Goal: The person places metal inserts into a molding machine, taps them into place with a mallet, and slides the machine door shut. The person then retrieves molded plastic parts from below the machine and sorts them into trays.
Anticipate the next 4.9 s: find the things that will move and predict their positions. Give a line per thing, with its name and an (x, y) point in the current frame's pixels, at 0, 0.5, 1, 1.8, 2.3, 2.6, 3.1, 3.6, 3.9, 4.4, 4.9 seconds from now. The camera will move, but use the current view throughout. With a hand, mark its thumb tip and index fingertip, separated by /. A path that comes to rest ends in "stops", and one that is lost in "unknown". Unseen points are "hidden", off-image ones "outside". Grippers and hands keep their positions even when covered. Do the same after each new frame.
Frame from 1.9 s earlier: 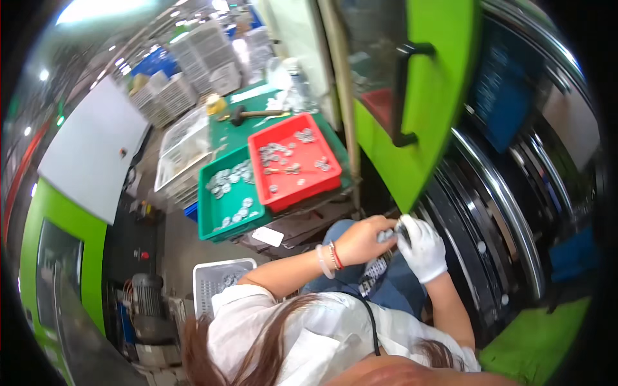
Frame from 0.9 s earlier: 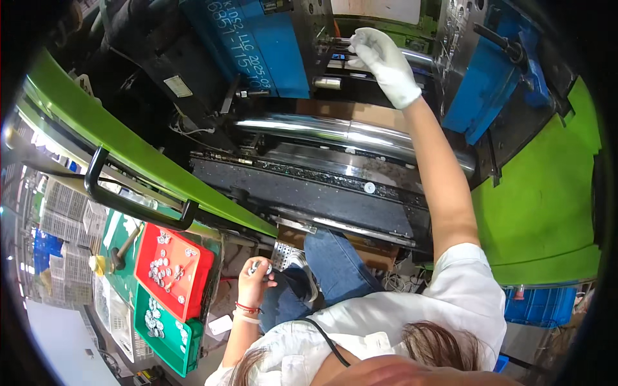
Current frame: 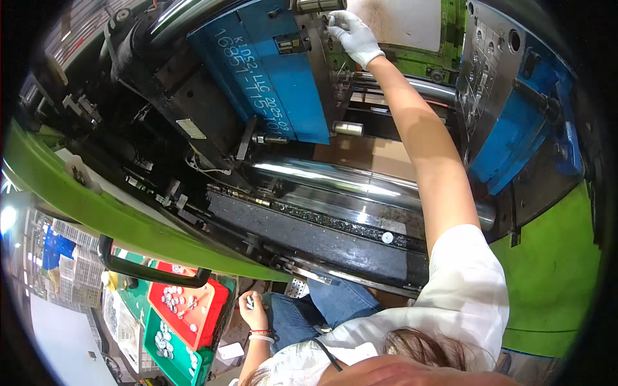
bunch of small grey round inserts: (249, 302) (251, 302) (251, 300) (251, 300) (299, 303) (281, 241) (291, 255) (283, 255) (287, 252) (311, 287) (270, 313)
grey round insert: hidden hidden hidden hidden hidden (300, 234) (297, 238) (303, 242) (308, 242) (350, 61) (336, 46)
left hand: (255, 293)/(254, 293) (257, 292)/(255, 294) (257, 291)/(255, 292) (257, 291)/(255, 292) (314, 298)/(311, 296) (289, 230)/(294, 225) (271, 237)/(286, 230) (288, 243)/(303, 235) (295, 239)/(306, 231) (318, 280)/(325, 276) (262, 306)/(266, 305)
right hand: (330, 28)/(331, 16) (332, 28)/(331, 14) (329, 29)/(330, 17) (325, 25)/(327, 15) (338, 45)/(341, 29) (306, 249)/(293, 226) (304, 245)/(296, 230) (311, 246)/(294, 227) (318, 254)/(298, 233) (348, 70)/(351, 57) (334, 53)/(337, 39)

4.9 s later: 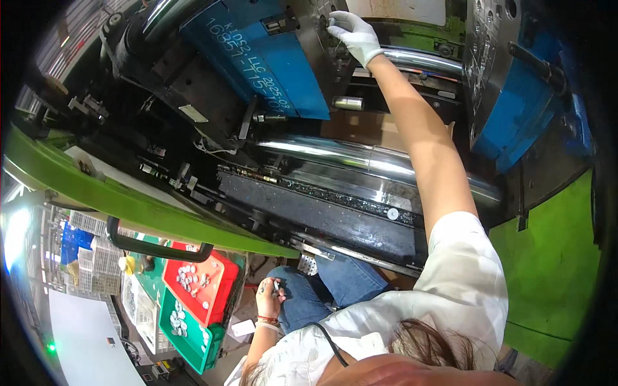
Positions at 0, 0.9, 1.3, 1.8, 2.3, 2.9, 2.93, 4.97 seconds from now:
bunch of small grey round inserts: (276, 288) (275, 287) (287, 289) (297, 249) (279, 240) (289, 260) (288, 260) (275, 285)
grey round insert: hidden hidden hidden (288, 233) (287, 212) (301, 139) (312, 105) (335, 38)
left hand: (269, 281)/(273, 280) (267, 280)/(273, 280) (286, 281)/(290, 282) (272, 228)/(294, 211) (274, 221)/(288, 219) (286, 248)/(305, 240) (290, 258)/(307, 251) (270, 274)/(276, 276)
right hand: (329, 29)/(331, 15) (325, 24)/(328, 13) (339, 38)/(337, 18) (295, 241)/(293, 228) (290, 219)/(296, 207) (303, 143)/(299, 128) (314, 117)/(313, 101) (332, 43)/(337, 36)

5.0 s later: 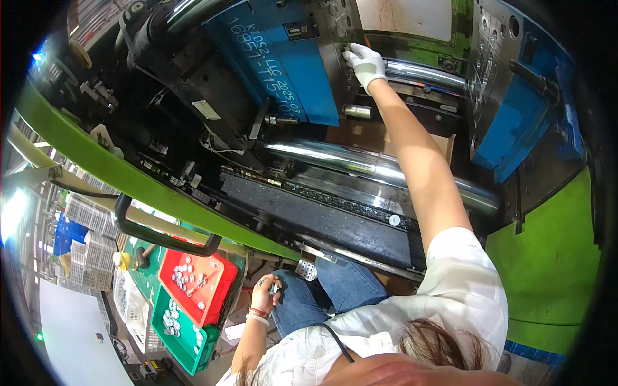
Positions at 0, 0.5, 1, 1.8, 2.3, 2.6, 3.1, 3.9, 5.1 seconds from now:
bunch of small grey round inserts: (274, 288) (274, 288) (289, 289) (307, 268) (304, 266) (293, 290) (282, 289) stops
grey round insert: hidden hidden hidden (299, 247) (293, 243) (353, 48) (360, 43) (358, 42) (354, 39)
left hand: (270, 276)/(275, 279) (270, 277)/(275, 280) (291, 278)/(294, 280) (304, 254)/(312, 251) (289, 245)/(308, 247) (293, 275)/(300, 276) (280, 278)/(284, 280) stops
right hand: (343, 54)/(347, 48) (345, 53)/(348, 46) (347, 60)/(348, 52) (301, 253)/(299, 243) (304, 248)/(290, 231) (350, 40)/(352, 32) (354, 47)/(358, 37) (355, 46)/(358, 35) (351, 44)/(354, 33)

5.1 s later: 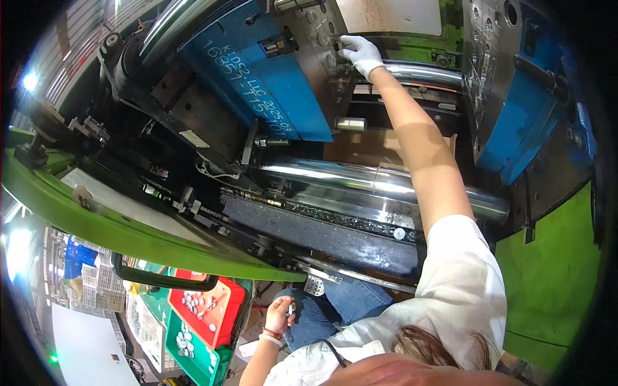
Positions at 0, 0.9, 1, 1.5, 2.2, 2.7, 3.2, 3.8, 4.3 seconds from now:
bunch of small grey round inserts: (291, 309) (288, 310) (288, 310) (288, 310) (315, 311) (289, 266) (279, 269) (288, 277) (293, 279)
grey round insert: hidden hidden hidden hidden hidden (298, 259) (292, 247) (286, 243) (288, 229)
left hand: (288, 299)/(292, 301) (286, 299)/(290, 301) (286, 299)/(290, 301) (286, 299)/(290, 302) (312, 297)/(316, 298) (266, 247)/(284, 236) (282, 256)/(292, 250) (271, 253)/(285, 247) (274, 254)/(294, 247)
right hand: (339, 51)/(340, 38) (342, 50)/(342, 40) (341, 51)/(341, 41) (337, 50)/(339, 40) (338, 74)/(328, 68) (308, 271)/(294, 252) (301, 262)/(284, 235) (296, 255)/(277, 228) (299, 232)/(279, 207)

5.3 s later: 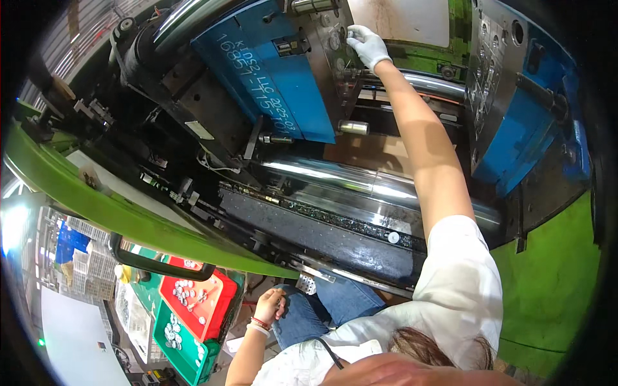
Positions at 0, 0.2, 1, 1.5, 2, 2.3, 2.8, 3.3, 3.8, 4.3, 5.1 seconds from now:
grey round insert: hidden hidden hidden (286, 269) (274, 242) (274, 239) (356, 38) (348, 15) (345, 14) hidden hidden
left hand: (279, 289)/(284, 295) (280, 289)/(285, 294) (281, 288)/(286, 293) (265, 265)/(269, 236) (271, 250)/(281, 243) (260, 247)/(282, 248) (294, 289)/(299, 292) (275, 287)/(282, 291) (275, 287)/(281, 292) (276, 288)/(282, 293) (275, 293)/(281, 299)
right hand: (348, 41)/(349, 29) (348, 39)/(350, 28) (351, 38)/(349, 31) (300, 275)/(303, 268) (284, 247)/(284, 231) (284, 243)/(267, 229) (348, 45)/(351, 29) (345, 20)/(349, 8) (342, 19)/(345, 7) (339, 14)/(343, 9) (340, 12)/(344, 9)

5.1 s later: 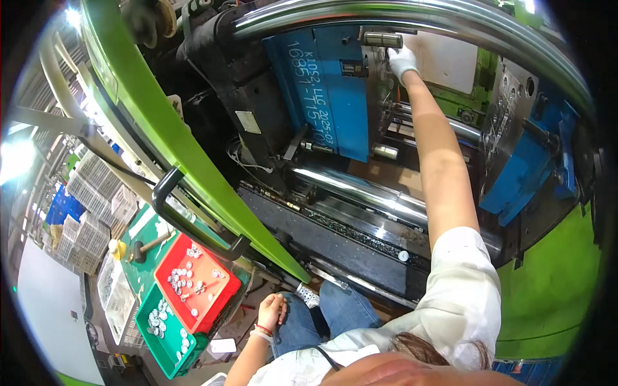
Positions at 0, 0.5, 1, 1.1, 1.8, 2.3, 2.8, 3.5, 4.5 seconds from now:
left hand: (280, 295)/(284, 301) (278, 292)/(283, 298) (278, 291)/(283, 298) (278, 291)/(283, 298) (262, 297)/(270, 303) (188, 290)/(194, 287) (225, 313)/(225, 308) (244, 307)/(244, 302) (197, 332)/(187, 322)
right hand: (386, 47)/(390, 44) (386, 48)/(393, 45) (388, 49)/(391, 46) (388, 50)/(390, 46) (413, 94)/(409, 80) (381, 218)/(368, 201) (379, 286)/(378, 269) outside/(400, 380) (414, 355)/(407, 350)

